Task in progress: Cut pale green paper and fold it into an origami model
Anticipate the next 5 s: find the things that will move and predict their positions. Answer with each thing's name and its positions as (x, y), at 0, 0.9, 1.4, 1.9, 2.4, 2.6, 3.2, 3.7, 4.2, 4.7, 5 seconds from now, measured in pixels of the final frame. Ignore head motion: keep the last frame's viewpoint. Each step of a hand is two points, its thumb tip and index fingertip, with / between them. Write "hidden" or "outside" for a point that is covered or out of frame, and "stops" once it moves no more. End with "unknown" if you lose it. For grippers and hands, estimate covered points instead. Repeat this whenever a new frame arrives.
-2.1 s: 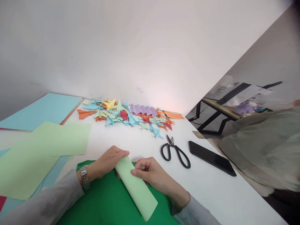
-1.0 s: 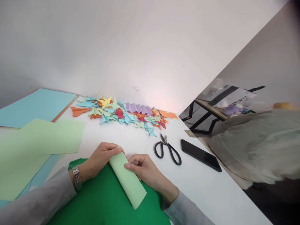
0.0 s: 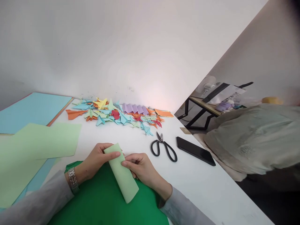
folded pale green paper: (122, 173) (118, 176) (120, 175) (125, 173) (126, 175) (126, 175) (126, 175) (128, 176) (127, 170) stops
left hand: (122, 153)/(122, 155) (125, 151)/(124, 158) (123, 147)/(123, 154) (122, 149)/(122, 153) (122, 147)/(124, 152) (121, 148)/(125, 151) (122, 147)/(123, 152) (121, 158)/(121, 155) (121, 145)/(125, 153) (122, 146)/(125, 156) (125, 151)/(127, 159)
right hand: (122, 162)/(122, 167) (120, 163)/(122, 168) (120, 162)/(122, 167) (123, 162)/(125, 167) (124, 162)/(126, 167) (124, 162)/(126, 167) (123, 162)/(126, 167) (123, 164)/(129, 168) (125, 158)/(129, 164) stops

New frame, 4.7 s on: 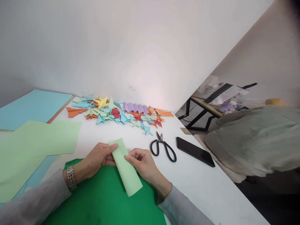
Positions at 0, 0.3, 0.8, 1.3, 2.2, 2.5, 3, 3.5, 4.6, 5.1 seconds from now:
folded pale green paper: (126, 167) (126, 167) (126, 167) (125, 165) (121, 160) (122, 160) (123, 162) (124, 161) (115, 148) (115, 146)
left hand: (121, 144)/(124, 154) (124, 150)/(125, 158) (124, 151)/(126, 159) (123, 150)/(125, 158) (120, 145)/(122, 154) (124, 152)/(127, 160) (124, 153)/(127, 163) (127, 156)/(128, 168) (122, 148)/(124, 157) (120, 145)/(109, 163)

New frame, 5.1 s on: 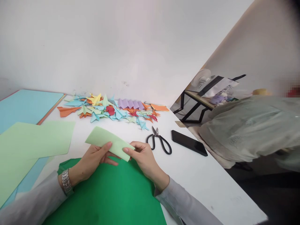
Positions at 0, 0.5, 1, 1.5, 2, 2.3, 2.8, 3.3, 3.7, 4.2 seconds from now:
left hand: (114, 142)/(105, 161) (114, 142)/(119, 146) (119, 148)/(120, 148) (121, 151)/(121, 153) (121, 150)/(122, 158) (124, 152)/(125, 157) (127, 156)/(127, 162) (129, 159)/(127, 172) (128, 160)/(127, 169) (124, 155)/(118, 165)
right hand: (123, 149)/(127, 154) (123, 148)/(126, 153) (122, 151)/(126, 155) (122, 152)/(127, 157) (123, 150)/(128, 155) (123, 150)/(129, 156) (123, 149)/(127, 156) (122, 147)/(128, 156) (122, 148)/(128, 156) (117, 156)/(119, 166)

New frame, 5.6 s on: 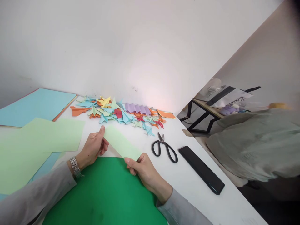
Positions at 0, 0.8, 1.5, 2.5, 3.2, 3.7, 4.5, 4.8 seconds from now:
folded pale green paper: (122, 144) (135, 146) (133, 184) (128, 190) (128, 191) (130, 192) (131, 181) (130, 181)
left hand: (108, 127)/(107, 144) (124, 145)/(126, 152) (128, 162)/(122, 170) (126, 158)/(120, 166) (126, 159)/(119, 167) (128, 159)/(120, 166) (124, 147)/(116, 159) (127, 157)/(117, 163)
right hand: (124, 158)/(128, 169) (132, 148)/(133, 153) (126, 161)/(128, 166) (123, 159)/(128, 163) (124, 159)/(127, 163) (125, 157)/(128, 162) (129, 151)/(133, 158) (129, 151)/(133, 157)

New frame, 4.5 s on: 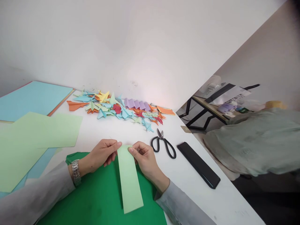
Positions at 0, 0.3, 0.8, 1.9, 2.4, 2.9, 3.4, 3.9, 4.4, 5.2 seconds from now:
folded pale green paper: (129, 178) (129, 177) (126, 173) (125, 170) (126, 159) (126, 162) (128, 160) (129, 168) (127, 180) (113, 182)
left hand: (123, 144)/(115, 155) (126, 153)/(116, 160) (126, 151)/(111, 156) (125, 151)/(113, 157) (122, 143)/(115, 153) (123, 146)/(119, 154) (123, 153)/(116, 160) (123, 147)/(114, 160) (114, 135)/(109, 146) (122, 160)/(112, 163)
right hand: (128, 148)/(132, 154) (128, 147)/(132, 153) (129, 146)/(132, 152) (132, 143)/(133, 149) (127, 150)/(129, 152) (126, 151)/(128, 154) (126, 155)/(127, 154) (121, 163)/(119, 160) (119, 172)/(119, 169) (123, 157)/(127, 159)

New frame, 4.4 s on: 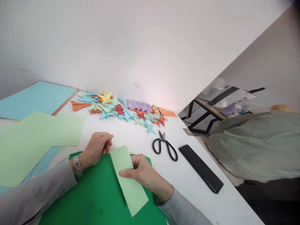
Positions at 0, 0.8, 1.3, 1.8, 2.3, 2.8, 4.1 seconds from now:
folded pale green paper: (128, 180) (115, 181) (120, 173) (135, 151) (134, 141) (124, 145) (121, 176)
left hand: (116, 135)/(112, 145) (124, 160)/(114, 163) (121, 159)/(112, 159) (116, 145)/(111, 151) (126, 151)/(125, 158) (123, 139)/(122, 143) (126, 152)/(118, 162)
right hand: (121, 171)/(121, 169) (125, 156)/(128, 159) (132, 148)/(138, 153) (148, 136)/(152, 143) (149, 135)/(148, 138) (139, 142)/(140, 148) (127, 149)/(131, 160)

